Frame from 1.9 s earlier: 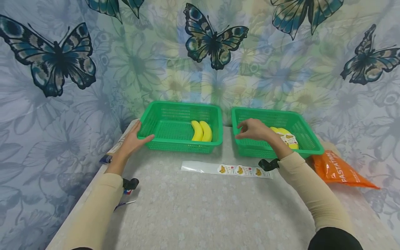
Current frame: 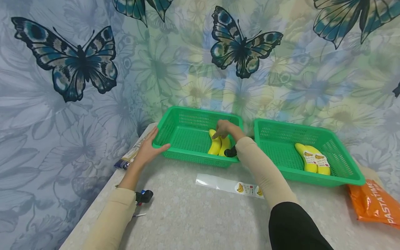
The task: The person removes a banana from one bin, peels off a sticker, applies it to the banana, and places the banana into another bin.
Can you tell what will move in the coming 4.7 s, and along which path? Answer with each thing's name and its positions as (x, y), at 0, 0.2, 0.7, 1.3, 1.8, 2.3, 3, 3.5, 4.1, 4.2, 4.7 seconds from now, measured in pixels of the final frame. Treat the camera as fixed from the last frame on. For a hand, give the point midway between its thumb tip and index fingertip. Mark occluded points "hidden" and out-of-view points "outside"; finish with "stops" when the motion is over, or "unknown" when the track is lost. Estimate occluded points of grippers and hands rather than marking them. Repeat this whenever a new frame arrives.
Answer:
yellow banana: (216, 143) (216, 143) (214, 144) (214, 144) (213, 143) (216, 135) (240, 135) (259, 156) (262, 199) (263, 204) (262, 223)
right hand: (209, 136) (210, 138) (208, 140) (208, 142) (208, 141) (211, 132) (233, 130) (249, 146) (252, 184) (252, 189) (250, 207)

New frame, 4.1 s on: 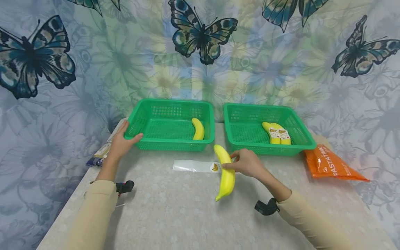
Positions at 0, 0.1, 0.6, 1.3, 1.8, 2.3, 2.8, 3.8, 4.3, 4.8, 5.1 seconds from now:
yellow banana: (227, 173) (228, 177) (230, 194) (230, 201) stops
right hand: (221, 162) (221, 167) (222, 184) (222, 191) (223, 188) (222, 188) (222, 188) (221, 187) (222, 185) (224, 176) (217, 164)

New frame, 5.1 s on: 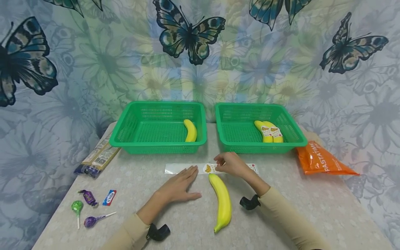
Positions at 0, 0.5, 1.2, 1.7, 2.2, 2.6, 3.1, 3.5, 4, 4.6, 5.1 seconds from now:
white sticker with banana picture: (212, 169) (210, 169) (211, 169) (213, 168) (221, 165) (225, 169) (225, 183) (223, 190) stops
left hand: (194, 182) (194, 182) (194, 182) (194, 182) (194, 181) (195, 179) (210, 189) (211, 189) (211, 187) (211, 186) unknown
right hand: (210, 165) (202, 169) (203, 166) (207, 164) (215, 159) (220, 163) (221, 176) (218, 184) stops

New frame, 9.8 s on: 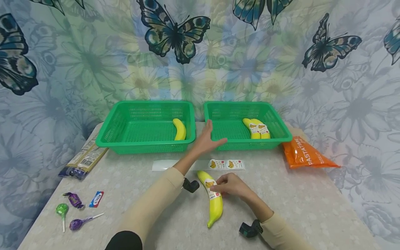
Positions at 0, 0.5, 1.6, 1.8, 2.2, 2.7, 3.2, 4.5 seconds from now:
yellow banana: (216, 198) (216, 198) (216, 197) (221, 194) (238, 180) (252, 134) (247, 115) (243, 128)
white sticker with banana picture: (213, 190) (213, 190) (213, 189) (217, 186) (234, 172) (249, 127) (244, 110) (243, 127)
right hand: (208, 187) (207, 188) (208, 189) (212, 185) (228, 171) (244, 127) (240, 110) (240, 126)

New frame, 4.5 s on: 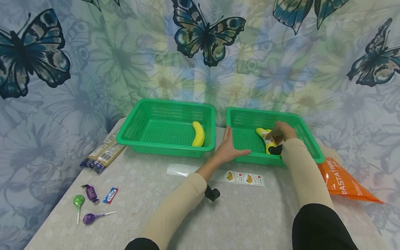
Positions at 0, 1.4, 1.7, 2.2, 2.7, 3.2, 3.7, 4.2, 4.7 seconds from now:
right hand: (264, 137) (270, 133) (266, 135) (258, 136) (247, 138) (236, 140) (228, 141) (224, 141) (214, 137)

